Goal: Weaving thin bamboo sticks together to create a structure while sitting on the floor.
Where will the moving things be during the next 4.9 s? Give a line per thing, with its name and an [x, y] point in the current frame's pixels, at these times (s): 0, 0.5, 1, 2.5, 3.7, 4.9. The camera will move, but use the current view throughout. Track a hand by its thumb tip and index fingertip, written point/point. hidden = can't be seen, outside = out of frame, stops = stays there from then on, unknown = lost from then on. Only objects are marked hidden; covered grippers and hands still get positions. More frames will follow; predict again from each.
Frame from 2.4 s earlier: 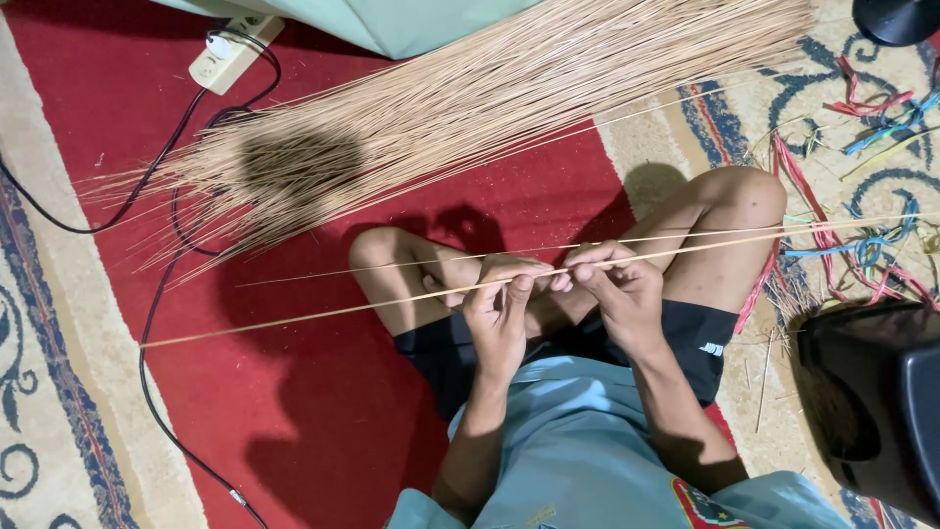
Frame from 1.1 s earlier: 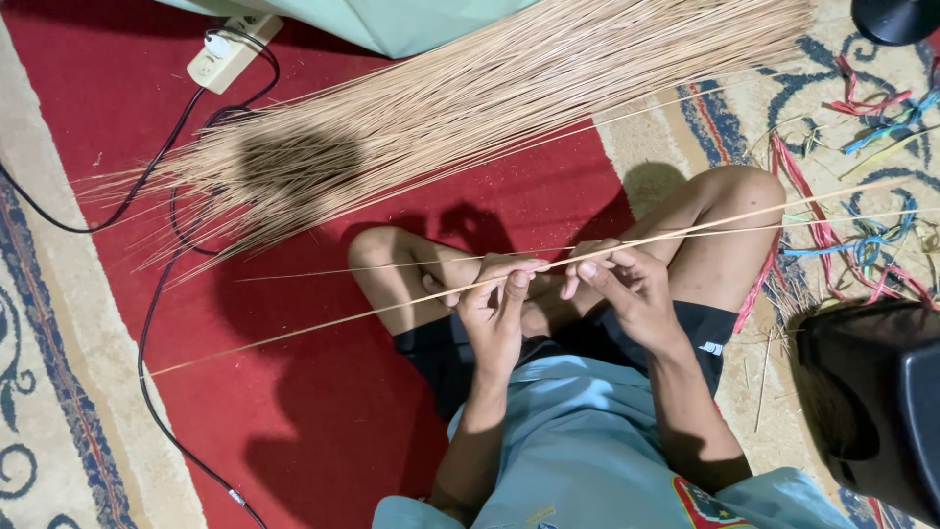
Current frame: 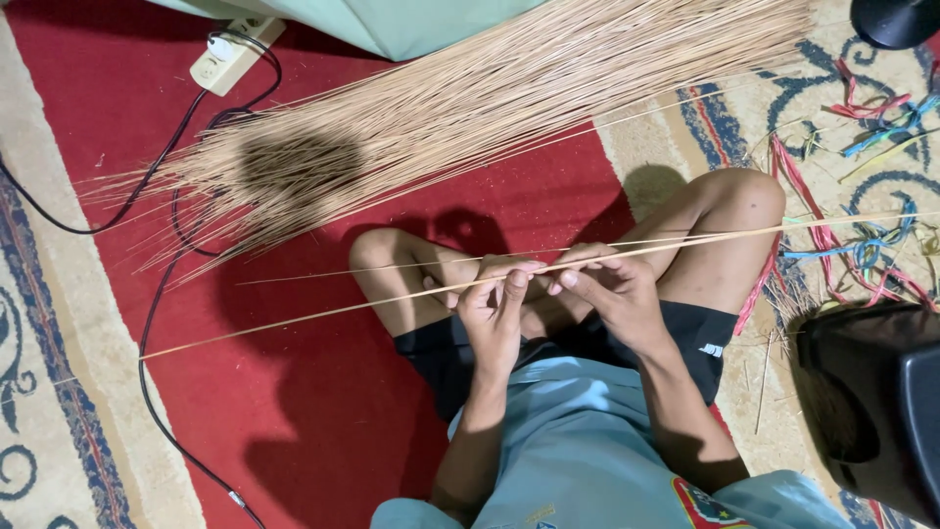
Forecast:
thin bamboo stick: [463, 288] [477, 285] [469, 287] [454, 281] [424, 290] [408, 295]
left hand: [523, 267]/[538, 266] [526, 267]/[536, 269] [521, 266]/[532, 268] [519, 265]/[527, 263] [531, 263]/[536, 266] [505, 270]/[514, 268]
right hand: [556, 278]/[551, 277] [551, 277]/[549, 279] [553, 276]/[553, 278] [575, 252]/[577, 234] [630, 237]/[608, 232] [617, 248]/[607, 248]

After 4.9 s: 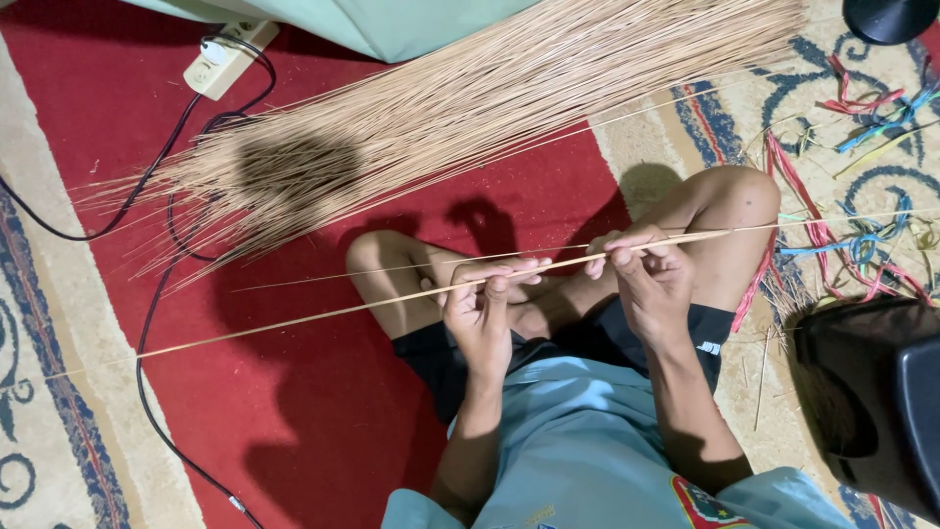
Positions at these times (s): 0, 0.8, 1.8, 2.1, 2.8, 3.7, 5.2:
thin bamboo stick: [404, 298] [370, 300] [337, 299] [336, 295] [361, 314] [353, 327] [342, 309]
left hand: [501, 272]/[510, 270] [497, 278]/[511, 276] [476, 277]/[487, 270] [468, 278]/[483, 272] [478, 281]/[492, 274] [489, 277]/[502, 274] [461, 267]/[476, 263]
right hand: [613, 248]/[603, 248] [582, 270]/[580, 268] [612, 258]/[591, 254] [607, 268]/[589, 258] [634, 244]/[623, 241] [632, 228]/[616, 236] [604, 254]/[604, 289]

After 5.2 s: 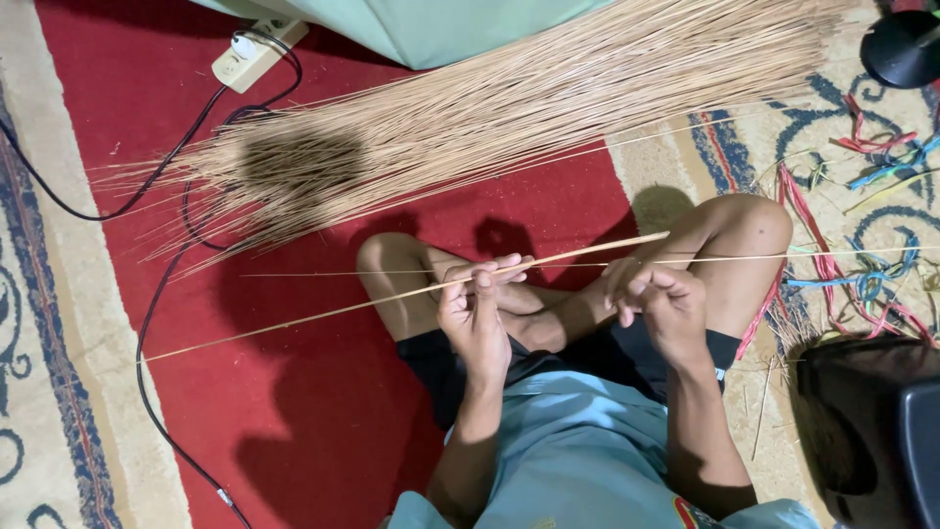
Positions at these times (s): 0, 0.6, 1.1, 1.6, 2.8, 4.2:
thin bamboo stick: [360, 306] [368, 301] [361, 309] [361, 306] [374, 339] [381, 301]
left hand: [479, 272]/[494, 270] [498, 273]/[510, 273] [505, 282]/[520, 280] [490, 280]/[503, 272] [521, 281]/[538, 281] [509, 275]/[527, 275]
right hand: [621, 270]/[619, 304] [610, 262]/[597, 254] [657, 252]/[622, 265] [651, 251]/[633, 239] [644, 245]/[625, 252] [628, 267]/[612, 255]

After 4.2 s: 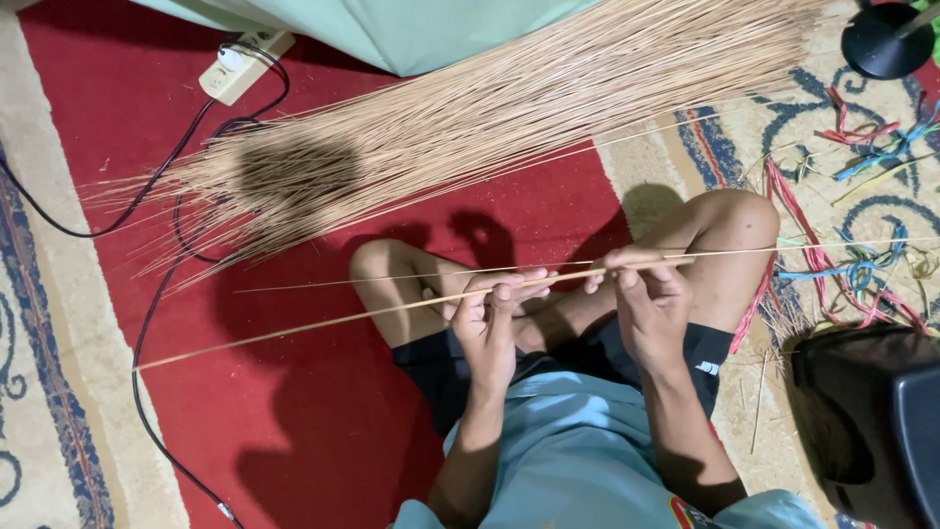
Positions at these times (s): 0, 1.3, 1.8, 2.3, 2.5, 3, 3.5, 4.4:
thin bamboo stick: [374, 313] [334, 306] [478, 272] [498, 275] [517, 273] [525, 275] [533, 277] [569, 283]
thin bamboo stick: [582, 262] [582, 262] [582, 262] [582, 262] [598, 267] [596, 268] [591, 268] [592, 278]
left hand: [500, 282]/[519, 281] [542, 287]/[542, 282] [416, 282]/[442, 274] [454, 281]/[474, 276] [478, 274]/[501, 270] [526, 271]/[548, 266] [548, 274]/[568, 267] [530, 295]/[532, 289]
right hand: [619, 270]/[602, 258] [650, 266]/[614, 274] [793, 229]/[793, 235] [685, 237]/[692, 234] [634, 262]/[638, 260] [652, 266]/[672, 260] [633, 270]/[638, 267] [631, 286]/[643, 291]

